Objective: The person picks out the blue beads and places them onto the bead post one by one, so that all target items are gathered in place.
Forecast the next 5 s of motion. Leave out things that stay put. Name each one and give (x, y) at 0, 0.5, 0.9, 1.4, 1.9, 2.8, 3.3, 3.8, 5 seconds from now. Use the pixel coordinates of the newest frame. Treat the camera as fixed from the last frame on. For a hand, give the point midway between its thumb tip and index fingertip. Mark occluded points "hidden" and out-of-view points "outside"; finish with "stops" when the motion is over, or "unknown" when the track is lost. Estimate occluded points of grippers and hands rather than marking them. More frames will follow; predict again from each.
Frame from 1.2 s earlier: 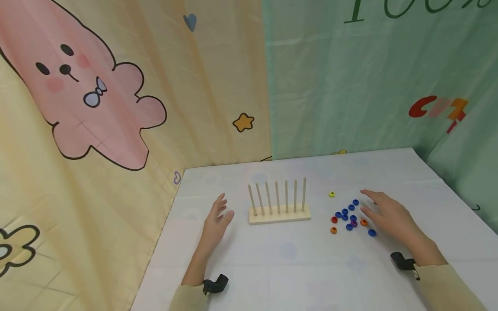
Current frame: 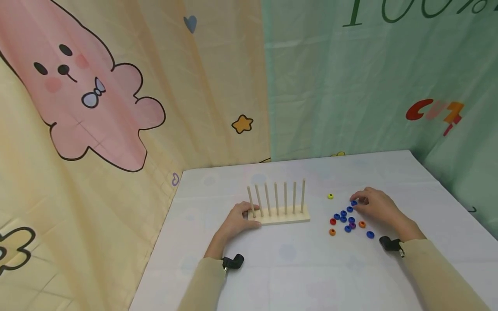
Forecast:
blue bead: (353, 203) (354, 201) (346, 194) (337, 189) (325, 182) (308, 180) (304, 179) (305, 180) (304, 187)
right hand: (353, 206) (352, 204) (344, 197) (333, 192) (321, 185) (305, 181) (301, 181) (301, 182) (302, 189)

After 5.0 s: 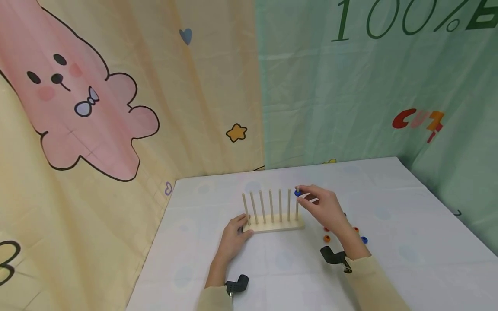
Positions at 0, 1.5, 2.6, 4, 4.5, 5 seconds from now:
blue bead: (298, 193) (298, 206) (298, 214) stops
right hand: (297, 194) (297, 206) (295, 217) (299, 216) (309, 211) (325, 215)

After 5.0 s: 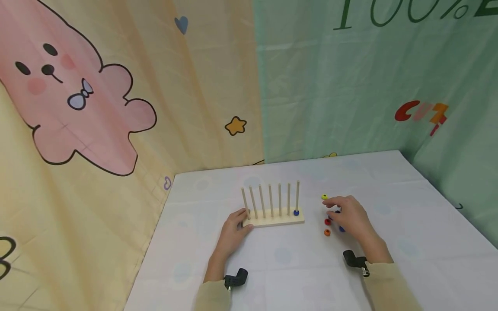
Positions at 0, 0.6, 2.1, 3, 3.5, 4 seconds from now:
blue bead: hidden (331, 216) (334, 205) (332, 198) (330, 193) (328, 188)
right hand: (325, 210) (328, 217) (329, 208) (326, 201) (325, 197) (322, 192)

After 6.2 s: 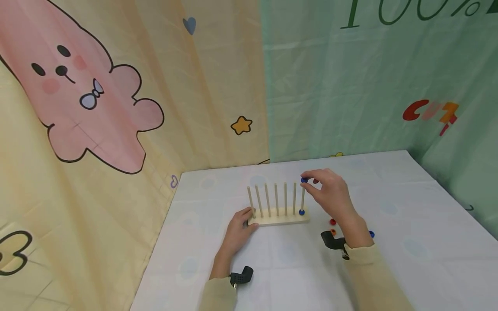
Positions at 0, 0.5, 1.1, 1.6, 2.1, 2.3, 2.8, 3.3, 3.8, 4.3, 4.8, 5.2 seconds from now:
blue bead: (304, 180) (304, 181) (305, 183) (305, 185) (305, 187) (304, 187) (303, 191) (303, 195) (303, 199) (303, 202) (303, 206) (304, 208)
right hand: (300, 183) (300, 184) (300, 185) (300, 187) (300, 189) (300, 189) (299, 192) (300, 196) (300, 201) (300, 205) (300, 208) (299, 211)

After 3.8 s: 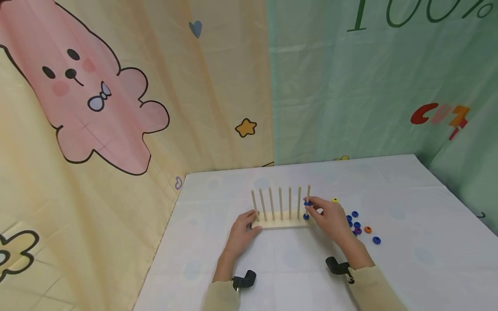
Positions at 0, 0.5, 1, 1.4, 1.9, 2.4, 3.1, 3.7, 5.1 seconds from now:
blue bead: (307, 203) (307, 206) (307, 209) (308, 211) stops
right hand: (304, 204) (304, 209) (304, 212) (303, 215) (303, 216) (305, 214) (324, 208) (347, 207) (356, 218)

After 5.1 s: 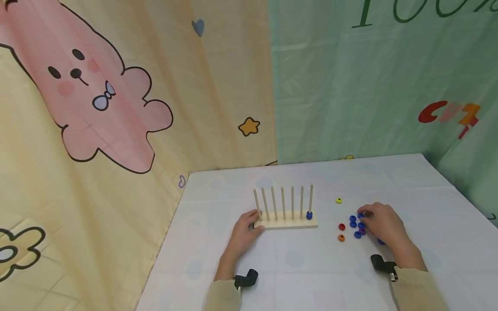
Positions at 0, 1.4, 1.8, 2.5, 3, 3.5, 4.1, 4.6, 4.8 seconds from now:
blue bead: (361, 214) (358, 205) (354, 201) (344, 194) (337, 188) (326, 185) (317, 181) (313, 183) (312, 185)
right hand: (360, 218) (357, 207) (353, 205) (343, 197) (334, 192) (325, 188) (314, 184) (310, 188) (309, 189)

